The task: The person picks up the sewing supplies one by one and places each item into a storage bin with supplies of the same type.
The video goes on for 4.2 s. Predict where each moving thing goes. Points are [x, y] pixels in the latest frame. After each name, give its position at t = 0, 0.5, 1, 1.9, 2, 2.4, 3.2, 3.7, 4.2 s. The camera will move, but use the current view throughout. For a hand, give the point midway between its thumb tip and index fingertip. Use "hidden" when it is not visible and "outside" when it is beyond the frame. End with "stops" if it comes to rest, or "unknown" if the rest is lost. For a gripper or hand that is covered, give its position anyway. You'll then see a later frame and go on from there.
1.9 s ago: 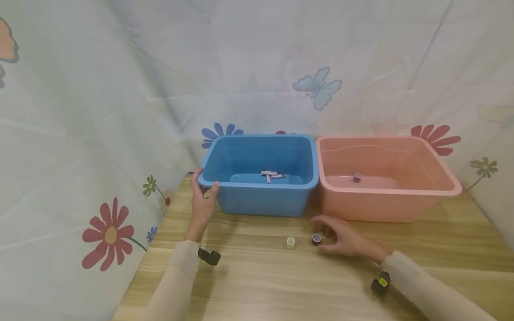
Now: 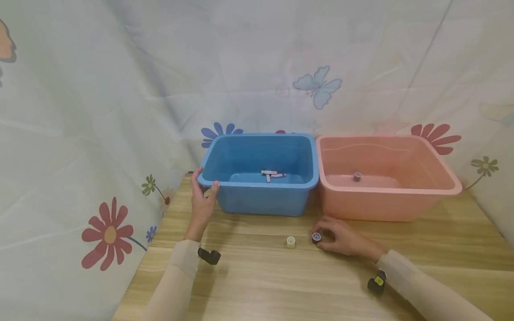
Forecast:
dark purple thread spool: [316, 238] [317, 238] [318, 238] [319, 235] [319, 235] [319, 235] [323, 236] [326, 232] [329, 230]
right hand: [308, 237] [309, 237] [310, 237] [310, 235] [310, 234] [311, 235] [315, 235] [318, 231] [320, 229]

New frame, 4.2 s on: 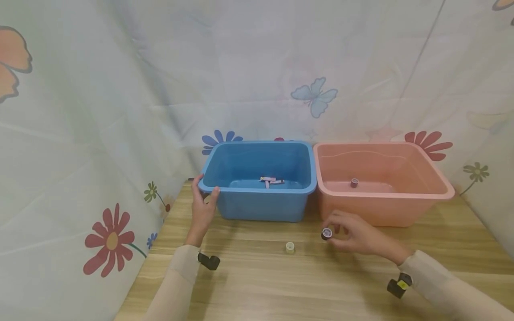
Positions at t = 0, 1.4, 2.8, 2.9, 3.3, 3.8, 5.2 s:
dark purple thread spool: [327, 234] [330, 228] [332, 220] [332, 219] [334, 212] [336, 204] hidden
right hand: [318, 233] [321, 228] [324, 220] [324, 219] [326, 213] [329, 205] unknown

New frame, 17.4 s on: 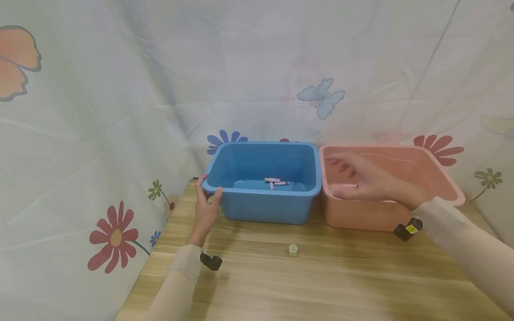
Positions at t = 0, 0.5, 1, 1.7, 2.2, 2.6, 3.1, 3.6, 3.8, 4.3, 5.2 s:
right hand: [321, 174] [316, 182] [311, 188] [305, 199] [302, 205] [299, 212] [296, 218] [293, 225] [292, 226] [291, 228] [290, 230]

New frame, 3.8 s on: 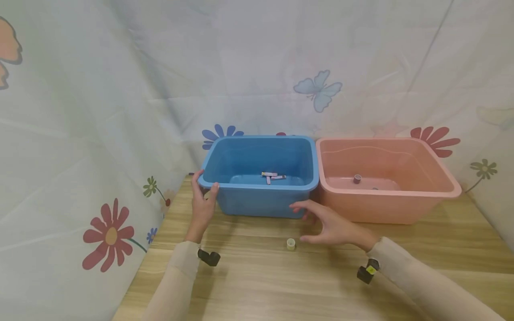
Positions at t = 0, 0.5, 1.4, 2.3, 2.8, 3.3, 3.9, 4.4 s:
right hand: [290, 221] [289, 223] [288, 225] [283, 233] [282, 238] [282, 241] stops

